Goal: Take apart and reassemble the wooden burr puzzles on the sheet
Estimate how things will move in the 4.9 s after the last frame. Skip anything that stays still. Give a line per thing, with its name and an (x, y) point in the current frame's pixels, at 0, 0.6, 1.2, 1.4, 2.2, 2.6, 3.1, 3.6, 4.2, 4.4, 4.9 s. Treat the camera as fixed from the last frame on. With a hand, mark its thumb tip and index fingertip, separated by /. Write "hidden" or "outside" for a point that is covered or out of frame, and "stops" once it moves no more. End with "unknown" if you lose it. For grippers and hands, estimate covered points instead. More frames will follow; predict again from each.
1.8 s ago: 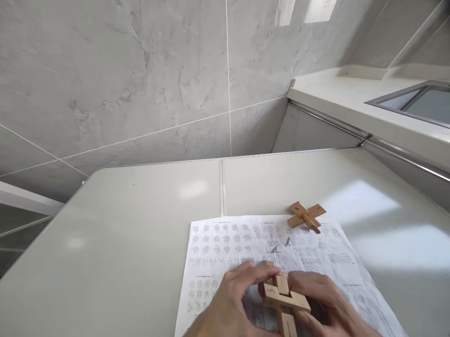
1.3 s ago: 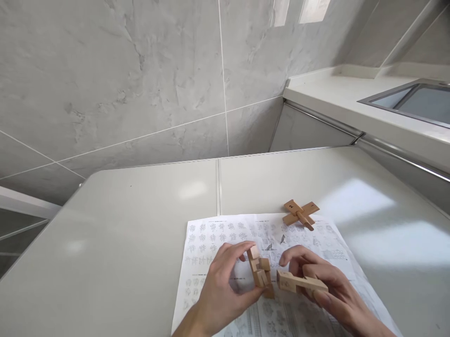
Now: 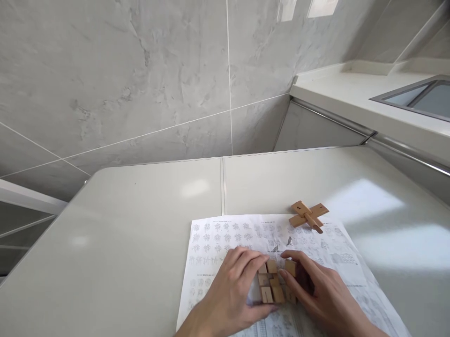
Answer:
light wooden block burr puzzle: (273, 282) (273, 285) (245, 260) (217, 236) (203, 228) (199, 226) stops
brown wooden cross puzzle: (308, 216) (308, 216) (308, 216) (308, 216) (308, 216) (308, 216) (308, 216) (303, 222) (281, 276) (279, 296) (272, 295)
left hand: (277, 315)/(274, 260) (284, 320)/(277, 262) (261, 283)/(246, 237) (228, 243)/(215, 218) (216, 235)/(211, 217) (249, 270)/(258, 265) (249, 270)/(258, 264) (248, 270)/(258, 267) (275, 322)/(259, 252) outside/(271, 251) outside/(276, 263)
right hand: (283, 270)/(281, 261) (284, 274)/(279, 268) (286, 279)/(277, 261) (286, 278)/(276, 262) (284, 278)/(275, 274) (316, 237)/(302, 242) (320, 230)/(306, 223) (304, 236)/(302, 257) (298, 280)/(305, 310) (294, 297)/(299, 328) (291, 289)/(299, 319)

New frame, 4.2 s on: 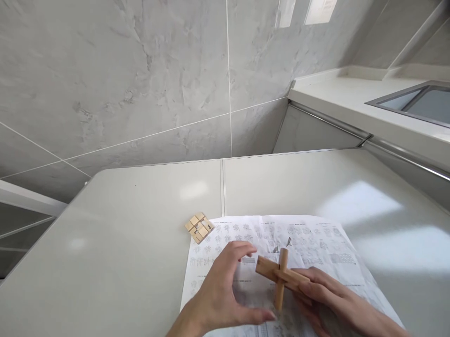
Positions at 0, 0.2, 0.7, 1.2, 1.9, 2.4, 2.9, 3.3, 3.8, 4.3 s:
brown wooden cross puzzle: (281, 276) (279, 296) (273, 295) (272, 292) (272, 292) (274, 296) (273, 293) (273, 297) stops
left hand: (276, 322)/(259, 253) outside/(272, 251) outside/(276, 263) (286, 334)/(275, 259) outside/(274, 257) (285, 336)/(273, 259) outside/(274, 259) outside/(274, 263) stops
right hand: (298, 280)/(306, 310) (294, 297)/(300, 328) (291, 289)/(300, 319) (291, 292)/(287, 316) (288, 287)/(287, 314) (287, 290)/(289, 319) (288, 288)/(290, 315) (286, 289)/(295, 324) (290, 290)/(290, 317) (290, 294)/(287, 322)

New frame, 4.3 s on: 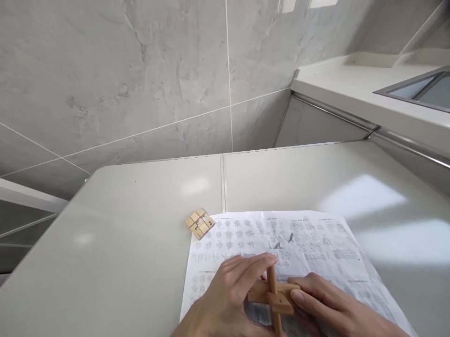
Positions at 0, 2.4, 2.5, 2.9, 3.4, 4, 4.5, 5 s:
brown wooden cross puzzle: (275, 296) (273, 293) (274, 290) (268, 281) (267, 279) (266, 280) (267, 282) (269, 284)
left hand: outside/(277, 260) (287, 336)/(274, 257) outside/(271, 252) outside/(266, 246) outside/(266, 247) (282, 331)/(268, 251) (282, 331)/(270, 252) (284, 336)/(270, 254)

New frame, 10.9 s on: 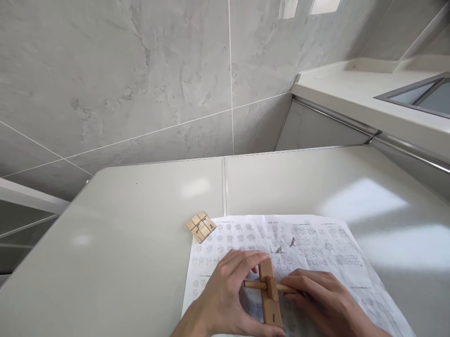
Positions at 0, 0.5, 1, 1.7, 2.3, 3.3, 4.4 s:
brown wooden cross puzzle: (270, 288) (270, 288) (269, 294) (269, 293) (271, 288) (286, 277) (278, 294)
left hand: outside/(272, 259) outside/(270, 258) outside/(270, 260) outside/(271, 264) outside/(264, 252) (268, 271)/(270, 273) outside/(278, 259)
right hand: (291, 290)/(282, 292) (288, 293)/(281, 295) (287, 299)/(281, 302) (287, 299)/(282, 304) (285, 299)/(287, 314) (289, 311)/(277, 253) (283, 279)/(286, 295)

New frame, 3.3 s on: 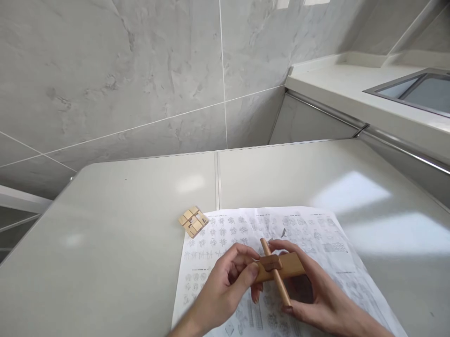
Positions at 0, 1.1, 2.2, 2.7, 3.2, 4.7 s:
brown wooden cross puzzle: (276, 268) (268, 285) (268, 279) (268, 284) (276, 295) (263, 275)
left hand: (258, 263)/(261, 265) (278, 329)/(269, 251) (280, 334)/(257, 246) (278, 333)/(257, 246) (281, 322)/(278, 273) (277, 313)/(264, 273)
right hand: (279, 299)/(268, 245) (273, 270)/(276, 285) (281, 279)/(273, 278) (284, 292)/(274, 286) outside/(263, 253) (288, 280)/(277, 270)

